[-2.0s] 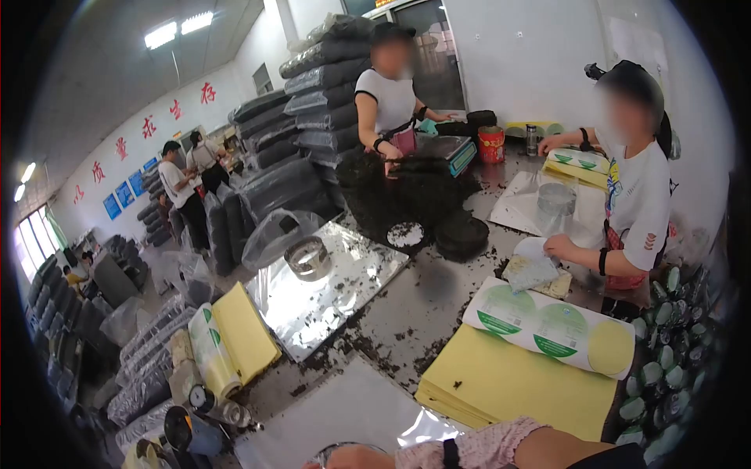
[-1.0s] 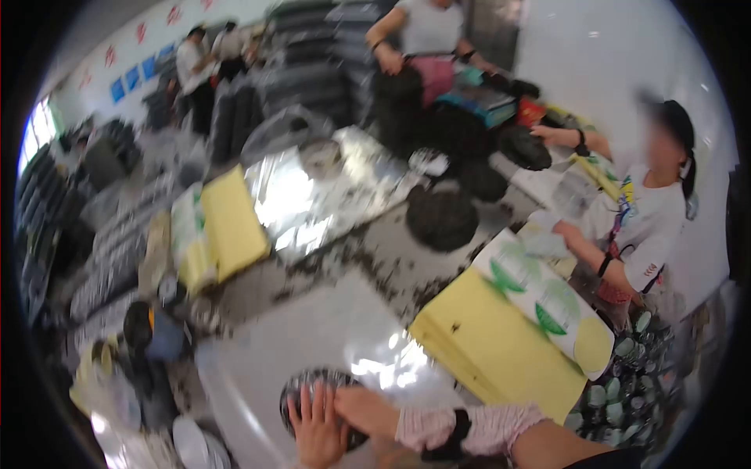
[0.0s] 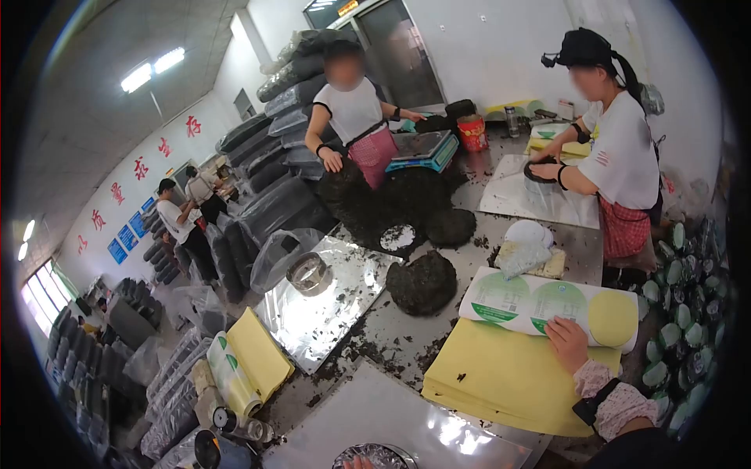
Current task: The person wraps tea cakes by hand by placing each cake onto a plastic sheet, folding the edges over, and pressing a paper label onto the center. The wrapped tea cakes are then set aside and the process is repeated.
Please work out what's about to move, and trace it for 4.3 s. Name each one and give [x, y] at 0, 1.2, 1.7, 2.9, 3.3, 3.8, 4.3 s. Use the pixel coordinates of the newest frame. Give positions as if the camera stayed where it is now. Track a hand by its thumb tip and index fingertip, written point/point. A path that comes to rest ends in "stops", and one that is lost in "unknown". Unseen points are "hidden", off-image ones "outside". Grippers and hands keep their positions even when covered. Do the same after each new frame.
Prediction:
plastic-wrapped dark tea cake: [373, 460] outside outside hidden hidden hidden hidden
round green paper label: [559, 308] outside [371, 468] hidden hidden hidden hidden
metal ring mold: [374, 460] [374, 460] [374, 460] outside outside outside outside
clear plastic wrapping sheet: [381, 428] [381, 428] [381, 428] [381, 428] [381, 428] outside outside
left hand: outside/[365, 463] outside/[374, 467] outside outside outside outside outside
right hand: [554, 341]/[551, 332] outside/[358, 468] outside outside outside outside outside

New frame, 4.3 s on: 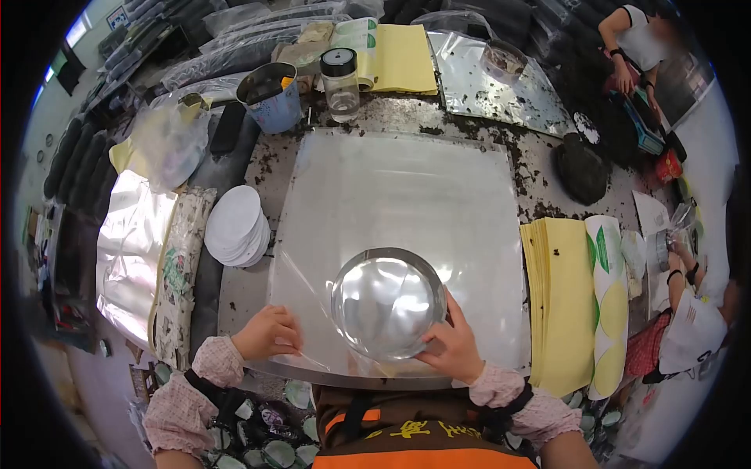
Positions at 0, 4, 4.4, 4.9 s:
metal ring mold: [388, 304] [408, 238] [408, 238] hidden
thick dark tea cake: [581, 170] hidden [556, 158] [427, 230]

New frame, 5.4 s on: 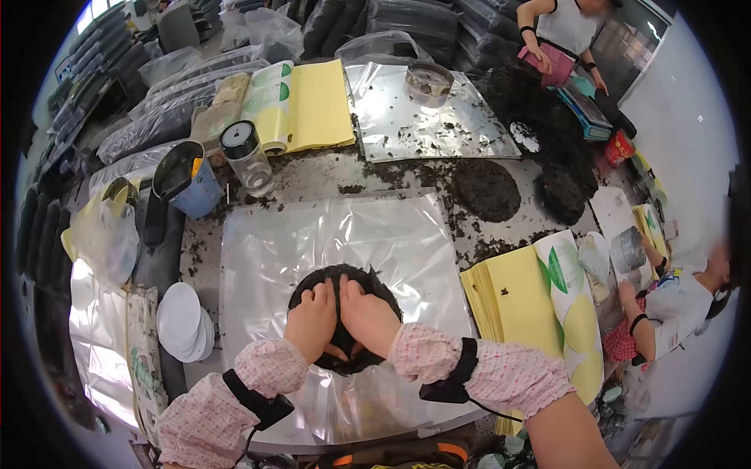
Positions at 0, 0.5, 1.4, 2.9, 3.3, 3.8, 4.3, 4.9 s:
clear plastic wrapping sheet: [346, 314] [346, 314] [346, 314] [346, 314] [346, 314] [334, 293] [346, 305] [348, 308]
thin dark disc: [487, 190] [487, 190] [459, 170] [343, 320] [338, 324] [341, 312] hidden hidden
left hand: [335, 356]/[325, 282] [340, 349]/[335, 293] [356, 333]/[347, 289] [321, 337]/[326, 303] [201, 339]/[208, 334] [345, 346]/[331, 329] [359, 334]/[340, 304] [346, 324]/[338, 298]
right hand: [359, 334]/[347, 278] [351, 316]/[343, 283] [471, 206]/[476, 175] [347, 346]/[338, 317] [490, 299]/[486, 271] [354, 343]/[389, 276] [374, 311]/[381, 272] [328, 322]/[329, 297]

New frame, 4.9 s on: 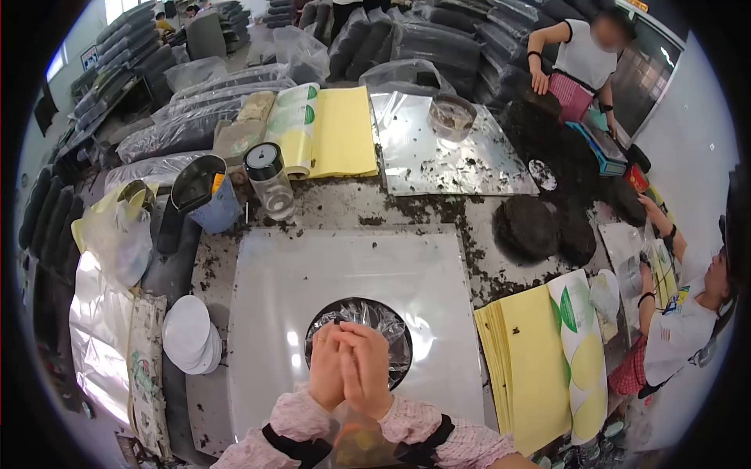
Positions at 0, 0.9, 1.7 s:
clear plastic wrapping sheet: [359, 338] [326, 343] [340, 337]
round green paper label: [574, 305] [574, 305] [539, 254]
left hand: [359, 356]/[353, 330] [380, 374]/[369, 326] [385, 375]/[371, 328]
right hand: [344, 354]/[347, 330] [497, 317]/[500, 308] [527, 314]/[533, 283]

